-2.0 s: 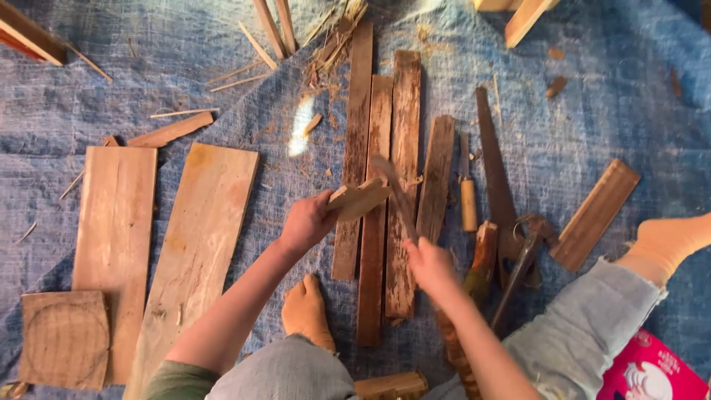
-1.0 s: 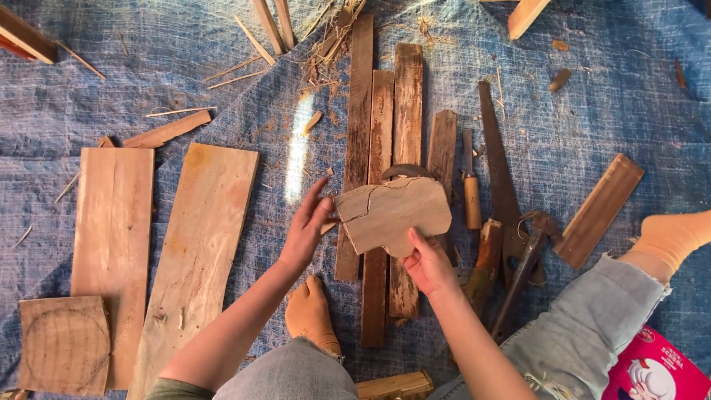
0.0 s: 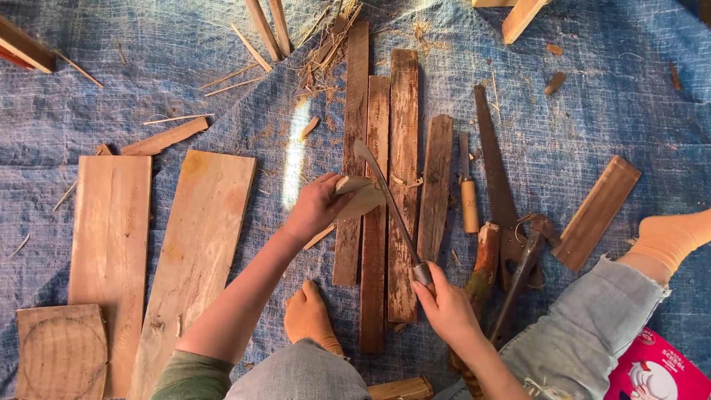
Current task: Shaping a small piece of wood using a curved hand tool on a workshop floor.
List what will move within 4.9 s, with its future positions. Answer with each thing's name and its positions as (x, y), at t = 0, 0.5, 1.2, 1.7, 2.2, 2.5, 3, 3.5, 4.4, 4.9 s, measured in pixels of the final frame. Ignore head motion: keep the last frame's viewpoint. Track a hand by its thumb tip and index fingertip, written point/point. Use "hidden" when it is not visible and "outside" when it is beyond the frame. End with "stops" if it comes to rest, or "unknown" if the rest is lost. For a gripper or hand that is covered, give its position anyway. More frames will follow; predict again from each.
small curved-edge wooden piece: (358, 197) (360, 188) (370, 184) (370, 184) (369, 190) (366, 187) (364, 186) (340, 196) (355, 215) (337, 201)
hooked billhook with long wooden handle: (422, 272) (425, 277) (425, 273) (427, 277) (422, 276) (429, 283) (420, 269) (399, 274) (431, 259) (413, 262)
left hand: (351, 196)/(351, 186) (355, 191)/(350, 187) (358, 189)/(354, 182) (360, 189)/(359, 187) (364, 192)/(359, 188) (365, 190)/(358, 184) (356, 193)/(349, 183) (333, 203)/(323, 192) (346, 211)/(336, 204) (325, 205)/(321, 193)
right hand: (416, 287)/(421, 265) (418, 292)/(427, 268) (418, 285)/(422, 267) (420, 288)/(426, 277) (416, 285)/(426, 276) (421, 298)/(433, 277) (411, 282)/(420, 266) (397, 292)/(408, 266) (428, 277)/(432, 261) (412, 270)/(400, 271)

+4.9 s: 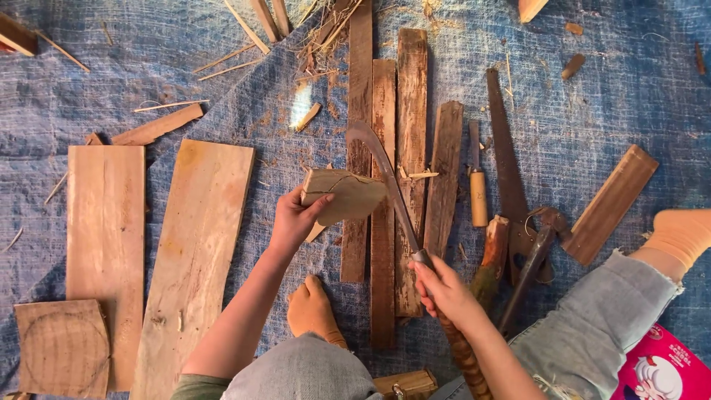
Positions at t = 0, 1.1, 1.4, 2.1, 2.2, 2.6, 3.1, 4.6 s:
hooked billhook with long wooden handle: (421, 259) (392, 261) (395, 256) (395, 258) (399, 256) (394, 253) (395, 254) (400, 253)
right hand: (420, 267)/(407, 267) (388, 270)/(384, 272) (389, 255)/(390, 264) (397, 254)/(389, 272) (399, 257)/(394, 272) (396, 254)/(391, 268) (392, 259)/(393, 272) (394, 259)/(399, 275)

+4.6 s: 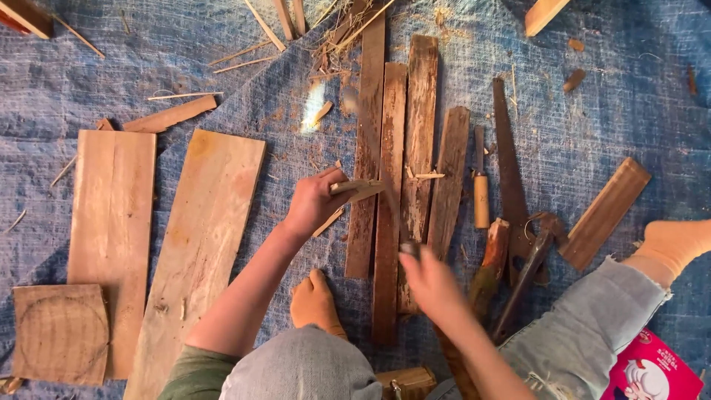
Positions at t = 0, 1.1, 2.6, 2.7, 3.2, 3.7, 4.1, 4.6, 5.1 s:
small curved-edge wooden piece: (355, 189) (360, 186) (362, 188) (360, 188) (365, 216) (386, 228) (387, 237) (355, 201) (346, 196)
hooked billhook with long wooden handle: (409, 249) (403, 248) (409, 250) (407, 249) (464, 236) (447, 221) (453, 217) (443, 243) (406, 260)
left hand: (354, 190)/(344, 189) (357, 188)/(346, 185) (364, 186)/(353, 180) (363, 186)/(352, 181) (354, 206)/(341, 199) (373, 214)/(358, 199) (367, 220)/(354, 214) (339, 213)/(336, 205) (325, 211)/(320, 199)
right hand: (403, 254)/(406, 270) (393, 253)/(411, 257) (404, 253)/(405, 268) (407, 249)/(402, 268) (447, 249)/(449, 244) (428, 246)/(435, 230) (434, 237)/(437, 223) (439, 249)/(429, 247) (402, 263)/(397, 269)

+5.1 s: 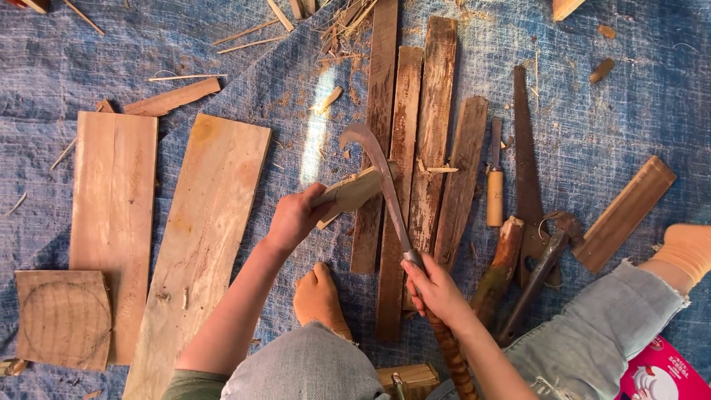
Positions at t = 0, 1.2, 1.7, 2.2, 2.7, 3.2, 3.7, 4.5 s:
small curved-edge wooden piece: (353, 191) (358, 192) (362, 191) (367, 194) (368, 193) (367, 191) (372, 188) (375, 189)
hooked billhook with long wooden handle: (412, 259) (425, 258) (424, 255) (416, 259) (411, 255) (411, 242) stops
left hand: (331, 206)/(327, 194) (337, 209)/(327, 205) (341, 208)/(331, 207) (341, 211)/(333, 204) (343, 210)/(335, 207) stops
right hand: (408, 263)/(403, 268) (425, 263)/(411, 263) (423, 264)/(410, 257) (418, 258)/(405, 267) (406, 260)/(401, 269) (407, 235)/(397, 244) (404, 239)/(397, 254) (405, 239)/(399, 253)

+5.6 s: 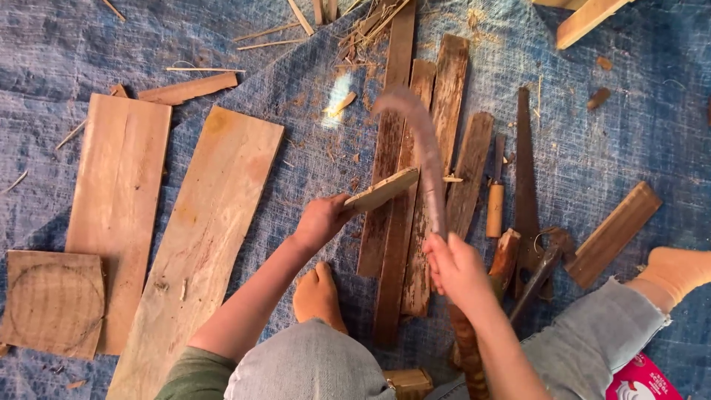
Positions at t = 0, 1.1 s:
hooked billhook with long wooden handle: (440, 240) (412, 243)
right hand: (435, 235)/(427, 252) (407, 238)/(407, 257)

